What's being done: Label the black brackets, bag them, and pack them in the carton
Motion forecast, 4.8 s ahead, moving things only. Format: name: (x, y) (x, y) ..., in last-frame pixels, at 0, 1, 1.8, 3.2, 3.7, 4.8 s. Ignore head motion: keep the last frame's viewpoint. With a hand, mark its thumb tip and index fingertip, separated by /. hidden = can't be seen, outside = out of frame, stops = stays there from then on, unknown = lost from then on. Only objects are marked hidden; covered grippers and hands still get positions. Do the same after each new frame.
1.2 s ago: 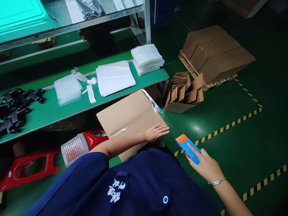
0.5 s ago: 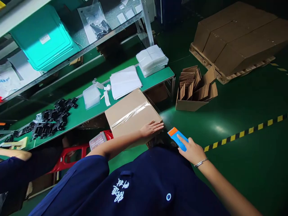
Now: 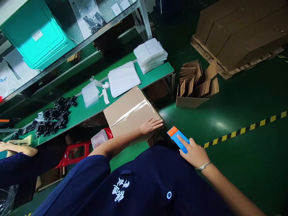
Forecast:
brown cardboard carton: (132, 116) (130, 118) (118, 122) (130, 116) (131, 123) (139, 124)
blue and orange tape dispenser: (179, 139) (191, 141) (122, 149) (130, 155) (167, 94) (147, 75)
left hand: (155, 128)/(162, 125) (158, 132)/(160, 132) (110, 119)/(112, 121) (110, 108)/(109, 109) (111, 108)/(110, 110) (144, 96)/(145, 96)
right hand: (183, 150)/(179, 136) (191, 143)/(193, 134) (107, 160)/(109, 148) (120, 155)/(125, 153) (159, 97)/(162, 89) (169, 133)/(174, 131)

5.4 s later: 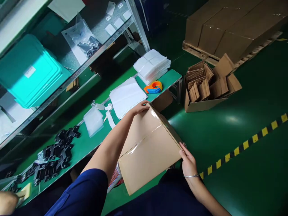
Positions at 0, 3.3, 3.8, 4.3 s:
brown cardboard carton: (147, 148) hidden hidden (163, 159)

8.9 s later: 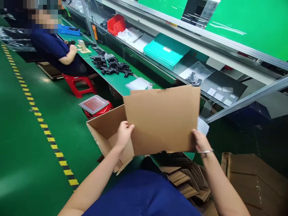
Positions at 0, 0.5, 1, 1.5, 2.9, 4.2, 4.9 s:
notched cardboard sheet: (162, 120) (122, 123) (127, 135) (129, 132) (126, 138) stops
notched cardboard sheet: hidden (198, 129) (196, 123) stops
left hand: (135, 125)/(131, 123) (103, 119)/(103, 119) (103, 140)/(100, 139) (124, 141)/(120, 134) (107, 153)/(104, 142) (107, 150)/(105, 143) (154, 105)/(155, 106)
right hand: (190, 128)/(187, 130) (215, 120)/(216, 126) (183, 114)/(181, 113) (131, 136)/(126, 128) (129, 144)/(126, 137) (118, 123)/(120, 123) (156, 115)/(157, 114)

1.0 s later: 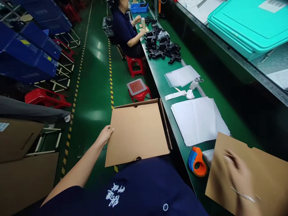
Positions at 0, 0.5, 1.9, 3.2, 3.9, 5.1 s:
notched cardboard sheet: (136, 133) (141, 131) (145, 129) stops
left hand: (115, 128)/(114, 126) (133, 137)/(134, 128) (116, 140)/(117, 130) (117, 137)/(119, 130) (181, 115)/(182, 116) (189, 118)/(191, 119)
right hand: (224, 156)/(222, 148) (141, 135)/(141, 124) (145, 136)/(146, 128) (135, 117)/(138, 117) (183, 124)/(184, 124) (185, 126)/(185, 127)

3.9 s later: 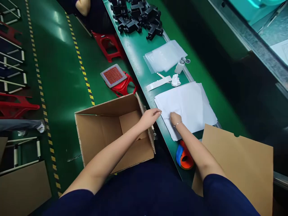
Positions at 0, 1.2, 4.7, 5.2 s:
white liner sheet: (181, 108) (188, 107) (122, 130) (127, 123)
left hand: (160, 113)/(162, 113) (173, 110)/(176, 112) unknown
right hand: (168, 117)/(170, 116) (170, 120)/(170, 121) (132, 132)/(134, 128) (134, 127)/(132, 123)

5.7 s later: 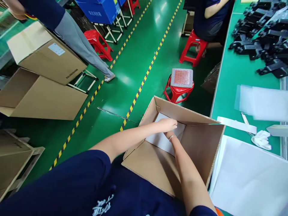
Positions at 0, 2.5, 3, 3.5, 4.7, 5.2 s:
white liner sheet: (165, 134) hidden hidden (152, 146) stops
cardboard divider grid: hidden (76, 65) (22, 39) (74, 95) hidden (163, 169)
right hand: (162, 131)/(164, 130) (62, 75)/(61, 67) outside unknown

